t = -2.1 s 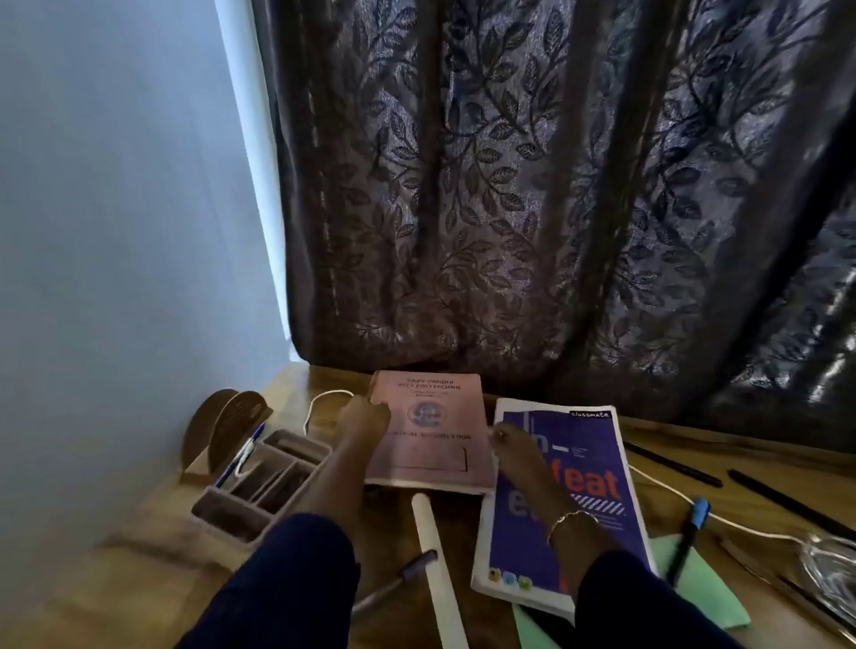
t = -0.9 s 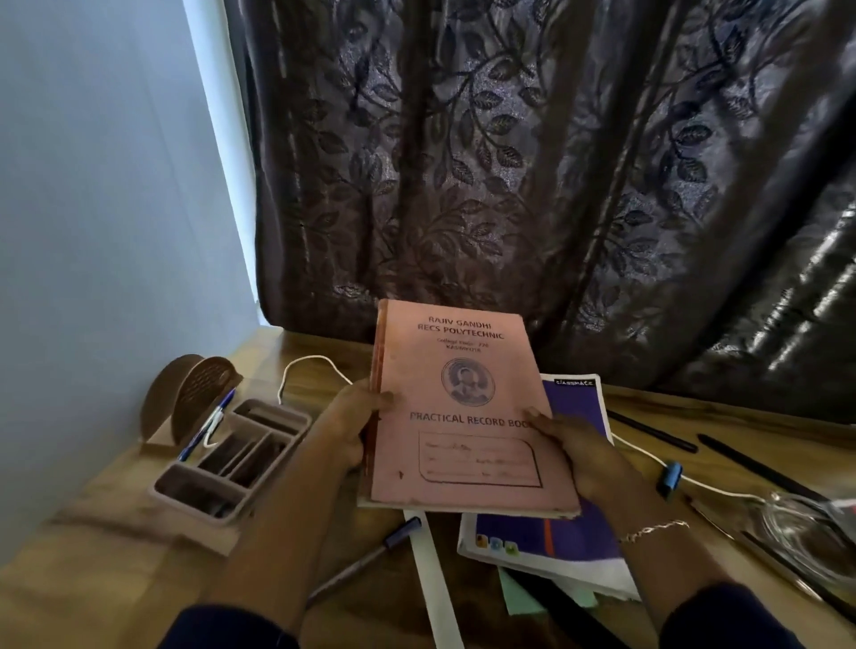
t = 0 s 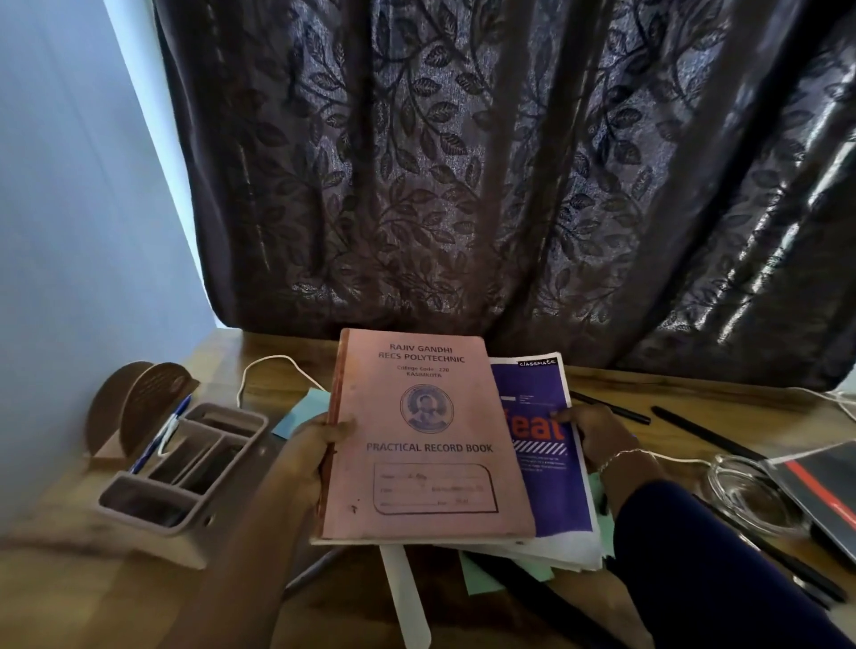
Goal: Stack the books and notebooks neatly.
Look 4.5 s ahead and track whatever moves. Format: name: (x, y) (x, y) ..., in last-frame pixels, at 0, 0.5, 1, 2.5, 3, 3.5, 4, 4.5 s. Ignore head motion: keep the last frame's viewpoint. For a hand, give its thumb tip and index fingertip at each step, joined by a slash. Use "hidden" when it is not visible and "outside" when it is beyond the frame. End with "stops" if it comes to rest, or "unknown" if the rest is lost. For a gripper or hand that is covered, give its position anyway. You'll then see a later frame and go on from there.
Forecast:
pink practical record book: (423, 435) (428, 433) (480, 450) (834, 559) (838, 583) outside (587, 475) (656, 450)
purple Classmate notebook: (535, 455) (590, 364) (688, 339) (714, 522) (719, 537) (716, 532) (758, 404) outside
black spiral notepad with red stripe: (823, 492) (823, 492) hidden outside (847, 491) outside (713, 548) (828, 582)
left hand: (359, 427)/(359, 423) (357, 430)/(359, 424) (406, 434)/(411, 435) (653, 511)/(652, 503) (651, 510)/(658, 510) (654, 508)/(654, 497) (685, 531)/(658, 489) (771, 581)/(757, 518)
right hand: (548, 424)/(550, 425) (614, 299)/(620, 294) (753, 195)/(759, 179) outside outside outside (764, 514)/(798, 476) outside

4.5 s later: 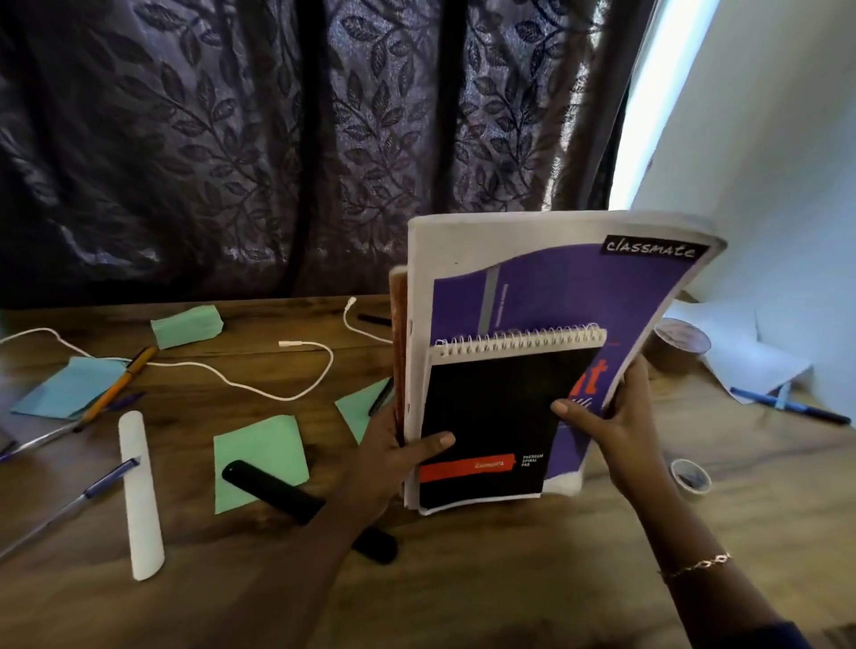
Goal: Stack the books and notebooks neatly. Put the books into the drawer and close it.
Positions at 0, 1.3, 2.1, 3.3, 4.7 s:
pink practical record book: (399, 348) hidden hidden (656, 476) (656, 476)
purple Classmate notebook: (528, 305) (550, 348) (553, 373) (562, 387) (562, 387)
black spiral notepad with red stripe: (498, 422) (554, 487) (558, 491) stops
wooden desk drawer: hidden (689, 638) (689, 638) (625, 609) (621, 638)
left hand: (447, 430)/(434, 382) (501, 459)/(457, 455) (504, 462)/(449, 462) outside outside
right hand: (543, 410)/(595, 351) (596, 454)/(628, 451) (604, 460)/(633, 457) (767, 643)/(703, 633) outside

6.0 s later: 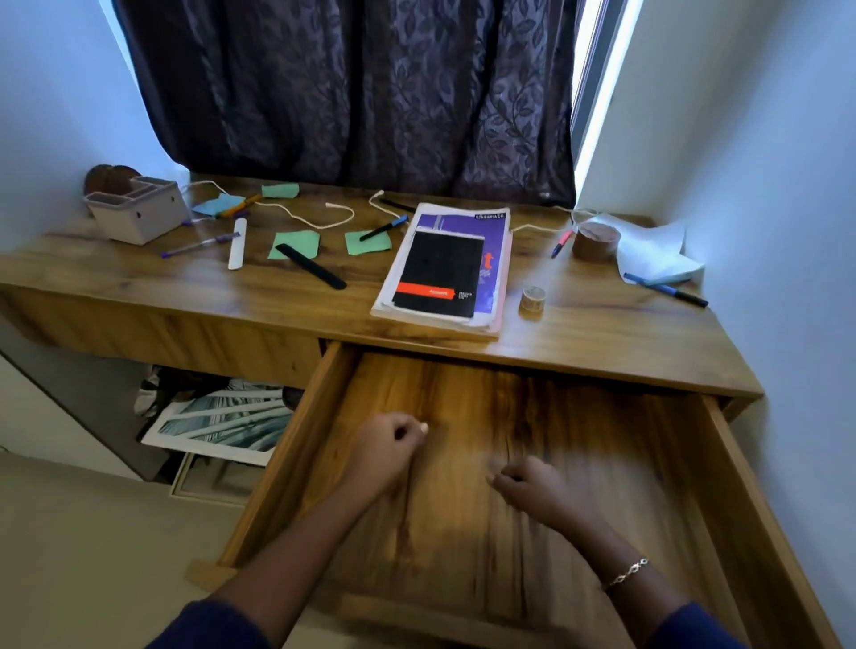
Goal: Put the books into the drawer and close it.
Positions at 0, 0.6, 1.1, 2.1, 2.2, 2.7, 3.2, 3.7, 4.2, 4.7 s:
pink practical record book: (504, 278) (505, 272) (504, 263) (335, 378) (333, 386) (461, 470) (443, 473) (454, 479) stops
purple Classmate notebook: (468, 227) (469, 224) (464, 209) (440, 341) (433, 357) (416, 403) (402, 409) stops
black spiral notepad with red stripe: (440, 273) (442, 274) (436, 270) (392, 450) (387, 466) (378, 499) (370, 497) stops
left hand: (426, 424)/(428, 436) (415, 269)/(382, 265) (409, 264)/(390, 269) (352, 459)/(345, 413) (346, 472)/(339, 432) (343, 498)/(335, 477) (386, 508)/(370, 450) (400, 519)/(395, 472) (489, 627)/(467, 539) (496, 630)/(465, 557)
right hand: (486, 476)/(500, 502) (500, 300)/(499, 294) (460, 274)/(489, 282) (435, 483)/(468, 441) (431, 498)/(462, 458) (416, 519)/(440, 504) (405, 517)/(448, 520) (447, 512)/(473, 511) (483, 590)/(500, 590) (489, 599)/(505, 580)

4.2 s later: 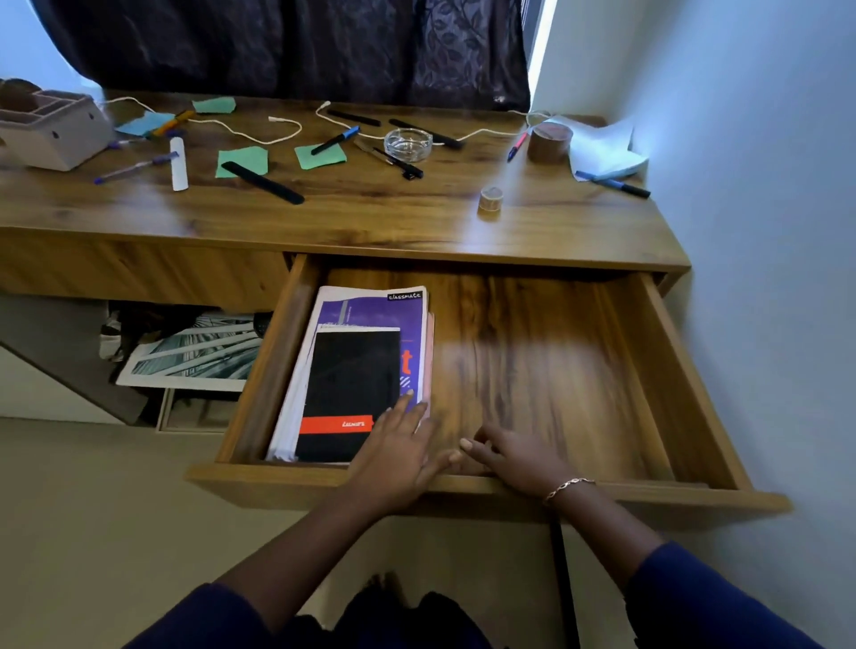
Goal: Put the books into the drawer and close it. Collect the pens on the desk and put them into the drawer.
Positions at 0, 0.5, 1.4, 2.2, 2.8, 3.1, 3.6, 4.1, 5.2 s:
wooden desk drawer: (481, 395) (501, 399) (478, 300) (470, 272) (478, 261) (478, 261) hidden hidden hidden
blue pen with black cap: (613, 185) (613, 185) (613, 185) (613, 185) (613, 185) (613, 185) (609, 171) (619, 166) (552, 125)
light blue pen: (613, 175) (613, 175) (613, 175) (613, 175) (613, 175) (613, 175) (603, 177) (593, 179) (529, 152)
left hand: (464, 454)/(443, 407) (471, 461)/(442, 422) (468, 310)/(443, 257) (438, 285)/(449, 249) (500, 188)/(485, 199) (548, 167)/(534, 176) (574, 155)/(573, 162) (597, 157)/(603, 169) (545, 131)/(553, 133)
right hand: (459, 441)/(473, 445) (463, 439)/(476, 432) (457, 301)/(475, 258) (470, 279)/(473, 250) (531, 187)/(531, 197) (614, 200)/(598, 181) (593, 166)/(587, 172) (553, 185)/(554, 180) (543, 132)/(538, 137)

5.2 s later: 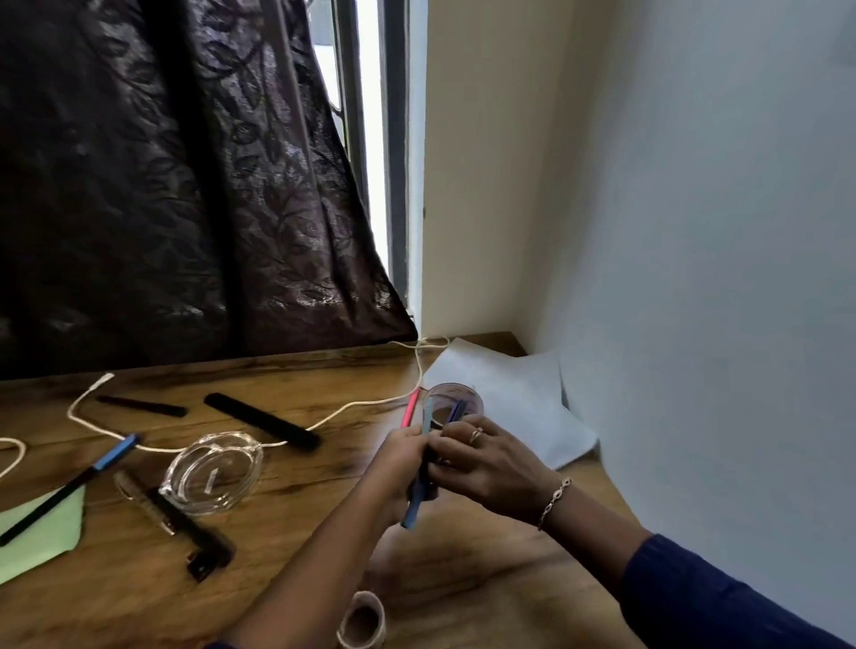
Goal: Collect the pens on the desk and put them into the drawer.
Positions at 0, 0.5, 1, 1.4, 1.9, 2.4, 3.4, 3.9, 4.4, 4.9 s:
blue pen with black cap: (448, 428) (302, 428) (286, 442) (115, 496) (76, 487) (1, 468) outside outside outside outside
light blue pen: (421, 455) (315, 447) (312, 478) hidden hidden hidden hidden hidden (8, 511) (38, 556)
pink pen with dark cap: (411, 408) (411, 401) (335, 438) (163, 462) (134, 475) hidden hidden hidden hidden hidden
black capped pen: (190, 527) (190, 527) (190, 527) (190, 527) (151, 511) (23, 452) outside outside outside (4, 552)
black pen with blue cap: (70, 488) (70, 488) (70, 488) (70, 488) (70, 488) (70, 488) outside outside outside (8, 518)
slim black pen: (142, 405) (142, 405) (142, 405) (142, 405) (142, 405) (142, 405) (132, 406) (48, 434) (14, 500) (41, 546)
brown pen with silver tip: (144, 502) (144, 502) (144, 502) (144, 502) (144, 502) (144, 502) (144, 502) (144, 502) (95, 506) (38, 528)
left hand: (438, 434)/(453, 439) (329, 433)/(340, 434) (315, 432)/(330, 431) (156, 480)/(169, 495) (84, 487)/(113, 494) (31, 480)/(28, 476) outside outside/(9, 407) (12, 481)/(17, 478) (44, 505)/(54, 512)
right hand: (435, 458)/(428, 461) (386, 452)/(397, 466) (319, 403)/(316, 402) (241, 493)/(229, 508) (164, 505)/(164, 488) (79, 467)/(77, 450) (149, 406)/(159, 402) (26, 390)/(21, 371) (96, 497)/(109, 476) (12, 556)/outside

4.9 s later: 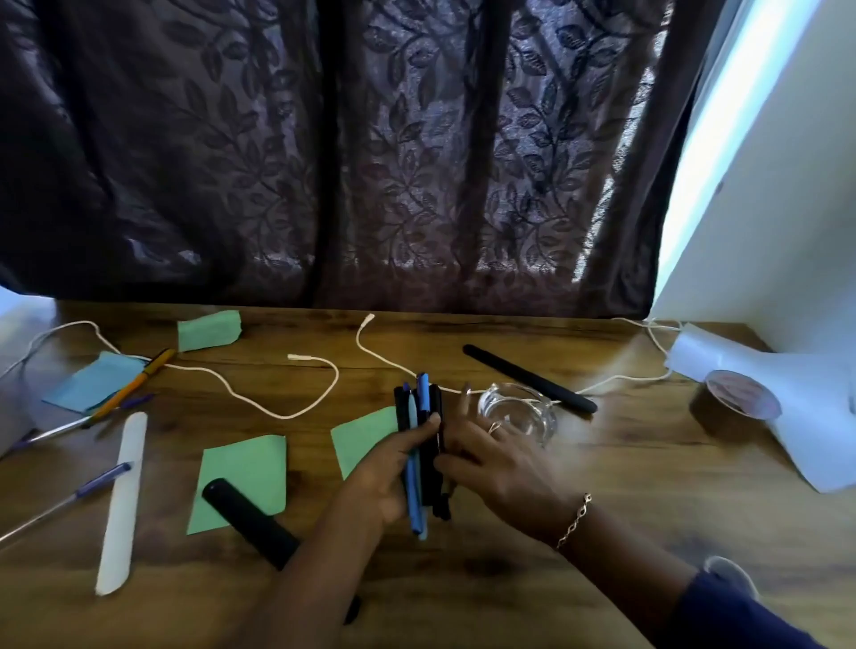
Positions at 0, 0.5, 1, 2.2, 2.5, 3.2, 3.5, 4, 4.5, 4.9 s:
blue pen with black cap: (404, 422) (602, 463) (838, 470) (760, 523) (765, 525) (772, 522) (775, 527) (790, 522) stops
light blue pen: (415, 462) (607, 498) (843, 493) hidden hidden hidden (746, 536) (780, 542) stops
pink pen with dark cap: hidden hidden hidden (757, 531) (839, 560) (771, 533) (762, 528) (794, 533) stops
black capped pen: (429, 455) (649, 521) outside hidden hidden hidden (764, 565) (820, 573) stops
black pen with blue cap: (425, 428) (665, 486) outside hidden hidden hidden hidden hidden hidden hidden
slim black pen: (439, 455) (649, 528) outside hidden hidden hidden (765, 578) (792, 579) stops
brown pen with silver tip: (457, 442) (671, 524) outside (792, 616) (807, 628) (801, 603) (803, 602) (830, 604) stops
left hand: (448, 423)/(460, 431) (683, 532)/(673, 482) (821, 521)/(779, 483) outside/(801, 516) outside/(830, 539) outside/(835, 520) outside/(744, 513) outside outside outside
right hand: (444, 461)/(439, 453) (648, 498)/(636, 493) outside outside/(804, 507) (816, 623)/(807, 522) (845, 595)/(830, 534) (820, 601)/(801, 527) outside outside outside

